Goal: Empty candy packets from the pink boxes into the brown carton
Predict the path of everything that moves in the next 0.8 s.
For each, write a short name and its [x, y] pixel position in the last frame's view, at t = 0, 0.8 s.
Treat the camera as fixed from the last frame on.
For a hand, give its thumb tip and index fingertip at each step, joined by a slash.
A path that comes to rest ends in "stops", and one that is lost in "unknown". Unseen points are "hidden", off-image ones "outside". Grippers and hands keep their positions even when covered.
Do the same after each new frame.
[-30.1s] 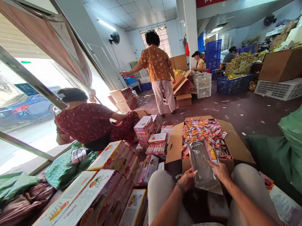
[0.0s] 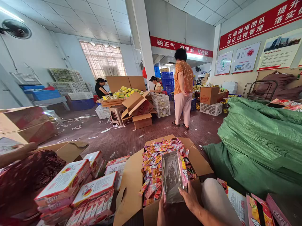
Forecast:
pink candy box with clear wrap: [174, 176] [183, 168]
left hand: [164, 194]/[168, 193] [157, 207]/[162, 212]
right hand: [181, 189]/[182, 180] [189, 181]/[192, 172]

